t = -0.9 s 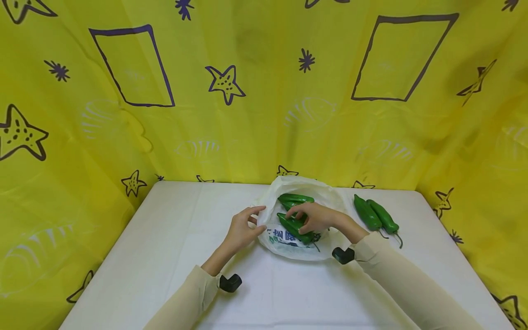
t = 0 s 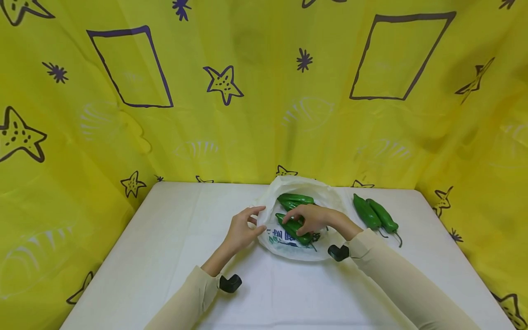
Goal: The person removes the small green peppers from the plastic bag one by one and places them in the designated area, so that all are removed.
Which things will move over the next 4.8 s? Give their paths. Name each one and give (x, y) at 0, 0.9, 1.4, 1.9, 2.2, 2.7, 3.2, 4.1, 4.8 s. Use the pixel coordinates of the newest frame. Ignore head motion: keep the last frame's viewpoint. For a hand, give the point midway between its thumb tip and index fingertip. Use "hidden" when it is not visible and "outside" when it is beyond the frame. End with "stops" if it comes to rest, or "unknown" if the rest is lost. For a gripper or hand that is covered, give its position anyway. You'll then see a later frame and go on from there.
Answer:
small green pepper: (295, 229) (294, 228) (294, 222) (295, 213) (297, 206) (301, 196) (308, 195) (348, 190) (374, 190)
right hand: (294, 230) (294, 229) (294, 223) (295, 215) (297, 209) (301, 201) (311, 197) (351, 192) (376, 193)

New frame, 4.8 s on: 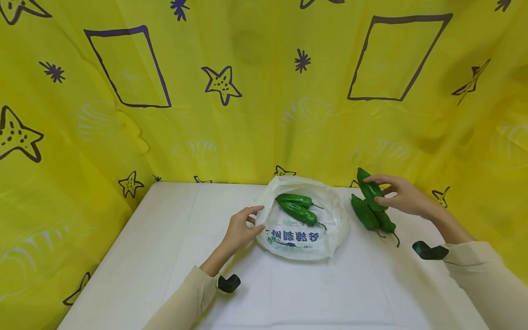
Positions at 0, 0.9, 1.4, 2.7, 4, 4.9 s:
small green pepper: (372, 191) (392, 196) (396, 201) (397, 215) stops
right hand: (374, 193) (393, 197) (397, 200) (398, 214) (396, 214) (397, 210)

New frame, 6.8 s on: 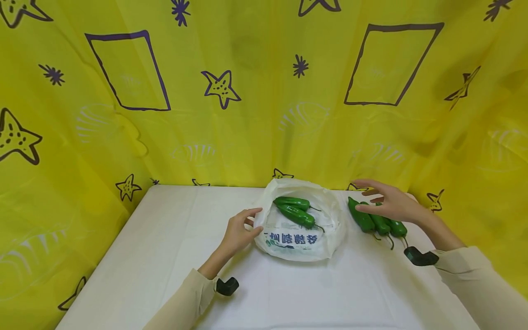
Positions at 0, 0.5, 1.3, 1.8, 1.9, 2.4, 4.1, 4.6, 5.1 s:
right hand: (359, 196) (344, 195) (315, 195) (301, 199) (298, 199) (293, 205) (292, 219) stops

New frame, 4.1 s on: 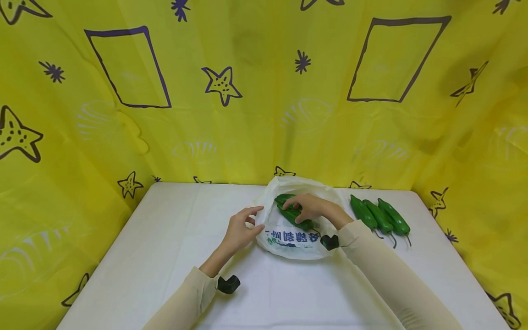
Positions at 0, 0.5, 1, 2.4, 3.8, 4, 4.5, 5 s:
small green pepper: (295, 216) (296, 217) (294, 216) (304, 208) (356, 227) (365, 231) (377, 242) (382, 253)
right hand: (293, 217) (293, 216) (291, 215) (302, 207) (355, 226) (363, 230) (377, 239) (382, 246)

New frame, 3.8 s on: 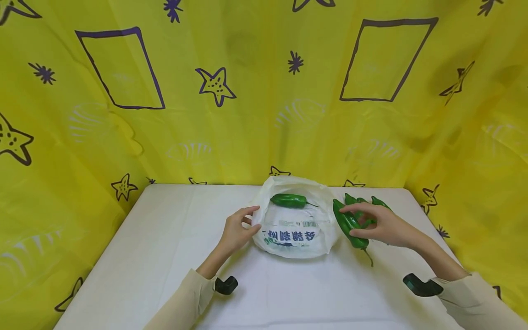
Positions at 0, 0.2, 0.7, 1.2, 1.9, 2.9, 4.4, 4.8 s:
small green pepper: (351, 225) (359, 228) (373, 240) (377, 250) (377, 255) stops
right hand: (350, 224) (358, 228) (371, 236) (377, 243) (374, 250) (375, 251) (380, 232) (373, 224)

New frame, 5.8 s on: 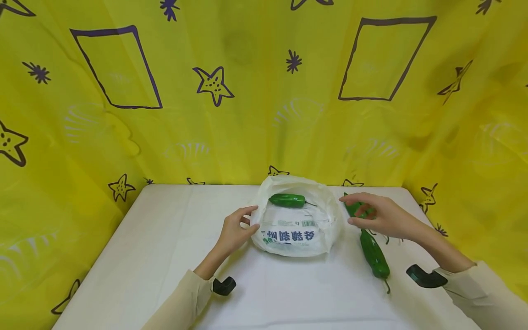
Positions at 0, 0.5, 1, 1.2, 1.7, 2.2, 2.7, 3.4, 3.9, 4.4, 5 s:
right hand: (350, 214) (329, 206) (311, 204) (306, 204) (294, 202) (289, 201) stops

